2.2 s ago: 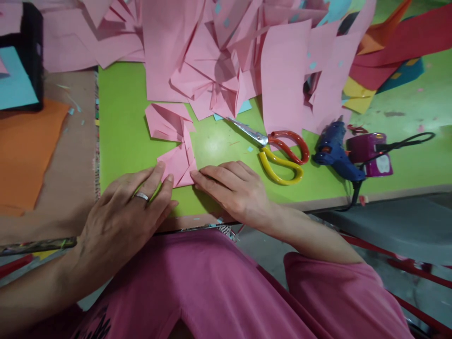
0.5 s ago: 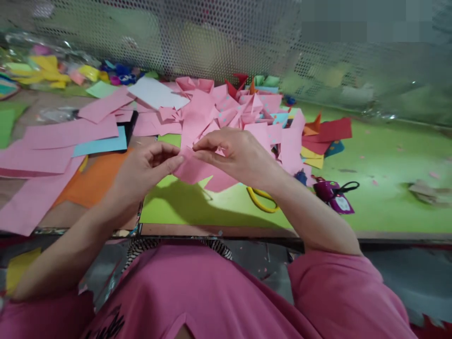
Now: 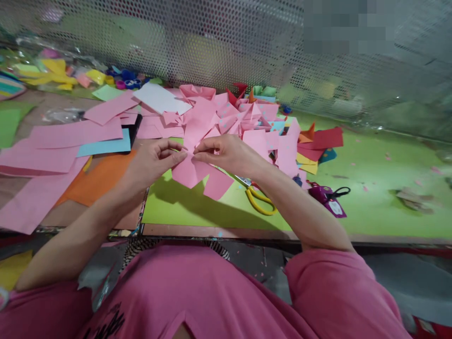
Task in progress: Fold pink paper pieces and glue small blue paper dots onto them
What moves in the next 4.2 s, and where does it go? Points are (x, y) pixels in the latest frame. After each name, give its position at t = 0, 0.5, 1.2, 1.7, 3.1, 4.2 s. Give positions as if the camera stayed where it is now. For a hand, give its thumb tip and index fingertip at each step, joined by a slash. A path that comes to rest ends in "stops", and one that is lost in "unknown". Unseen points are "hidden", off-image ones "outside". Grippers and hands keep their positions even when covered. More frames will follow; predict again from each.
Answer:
folded pink paper piece: (202, 170) (202, 174) (207, 173) (206, 177) (197, 154) (194, 176)
left hand: (188, 153)/(185, 152) (188, 156)/(184, 157) (192, 161)/(187, 160) (191, 162)/(186, 165) (179, 149)/(173, 153) unknown
right hand: (192, 156)/(193, 159) (196, 167)/(196, 165) (198, 164)/(200, 165) (198, 168)/(201, 169) (225, 128)/(226, 124) (209, 159)/(210, 165)

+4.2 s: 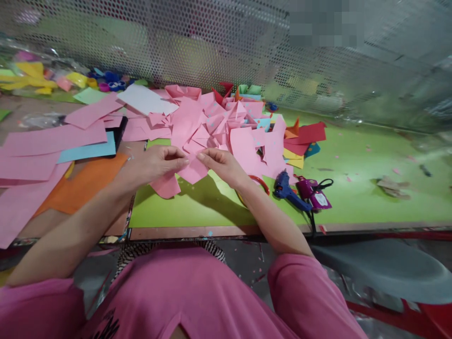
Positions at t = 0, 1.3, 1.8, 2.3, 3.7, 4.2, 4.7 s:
folded pink paper piece: (180, 175) (172, 179) (185, 150) (180, 154) (177, 173) stops
right hand: (194, 157)/(196, 164) (188, 163)/(194, 169) (201, 144)/(205, 137) (180, 146)/(182, 147) (185, 188)/(188, 188) (179, 186)/(185, 186) (195, 170)/(181, 168)

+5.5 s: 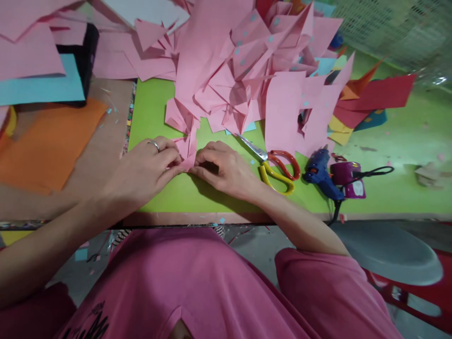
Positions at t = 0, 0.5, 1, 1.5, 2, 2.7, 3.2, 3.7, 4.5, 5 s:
folded pink paper piece: (186, 136) (185, 134) (185, 134) (180, 134) (178, 134) (182, 135) (181, 134) (180, 136) (177, 160) (198, 139)
left hand: (188, 163)/(178, 165) (184, 163)/(177, 164) (183, 161)/(174, 166) (183, 162)/(172, 168) (182, 163)/(182, 162) (184, 169)/(187, 155) (181, 169)/(188, 158) (185, 187)/(190, 164) (176, 201)/(175, 188) (161, 126)/(161, 132)
right hand: (191, 168)/(196, 170) (189, 168)/(196, 170) (190, 166)/(196, 170) (189, 163)/(195, 166) (190, 165)/(187, 162) (196, 172)/(191, 170) (197, 163)/(187, 147) (193, 165)/(189, 150) (182, 197)/(182, 185) (211, 121)/(230, 59)

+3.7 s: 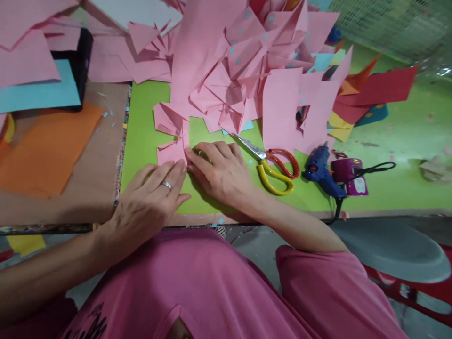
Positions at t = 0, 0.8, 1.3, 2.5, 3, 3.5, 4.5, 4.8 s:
folded pink paper piece: (176, 137) (173, 162) (190, 142) (199, 143) (205, 138) (194, 136) (191, 125) (190, 120)
left hand: (182, 188)/(187, 165) (173, 202)/(172, 189) (154, 128)/(155, 134) (172, 136)/(169, 123) unknown
right hand: (190, 166)/(185, 151) (179, 198)/(180, 186) (203, 122)/(221, 59) (186, 122)/(193, 129) (172, 113)/(178, 122) (180, 100)/(175, 103) (207, 121)/(212, 120) (214, 114)/(219, 95)

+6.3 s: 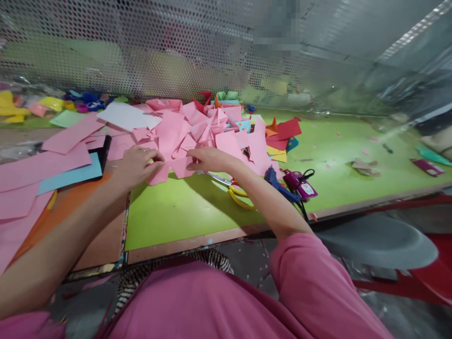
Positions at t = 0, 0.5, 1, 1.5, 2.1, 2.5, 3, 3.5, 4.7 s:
light blue paper sheet: (72, 175) (72, 175) (72, 175) (72, 175) (65, 169) (113, 176) (158, 124) (160, 134) (160, 168)
left hand: (163, 161)/(163, 165) (144, 153)/(144, 152) (135, 163)/(139, 158) (118, 148)/(121, 145) (95, 169)/(98, 172) (124, 194)/(135, 179) (151, 188)/(155, 184) (160, 185)/(158, 180) (167, 183)/(165, 187)
right hand: (189, 168)/(188, 164) (229, 153)/(226, 151) (259, 178)/(258, 180) (227, 172)/(223, 172) (171, 181)/(170, 184) (165, 186)/(159, 166) (188, 173)/(183, 171) (180, 177)/(178, 176) (170, 180)/(178, 167)

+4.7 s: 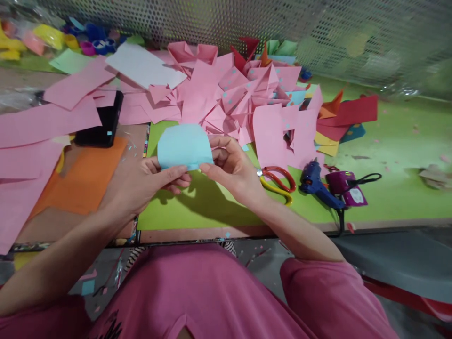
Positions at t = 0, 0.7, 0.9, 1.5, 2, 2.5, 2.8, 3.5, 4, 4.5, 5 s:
light blue paper sheet: (185, 148) (184, 162) (188, 164) (193, 169) (193, 168) (193, 168) (193, 167) (193, 167) (188, 163) (188, 163) (189, 182)
left hand: (191, 168)/(186, 172) (176, 207)/(172, 193) (183, 209)/(184, 204) (185, 204)/(178, 208) (185, 204)/(175, 205) (190, 213)/(201, 210) (188, 215)/(202, 209) (177, 227)/(190, 204) (183, 229)/(196, 204) (187, 230)/(197, 204) (188, 222)/(183, 219)
right hand: (197, 167)/(208, 149) (201, 200)/(220, 207) (206, 201)/(213, 188) (209, 204)/(211, 205) (209, 203)/(213, 204) (219, 205)/(209, 204) (217, 206)/(208, 209) (225, 207)/(213, 203) (203, 217)/(196, 206) (219, 209)/(219, 197) (281, 195)/(276, 180)

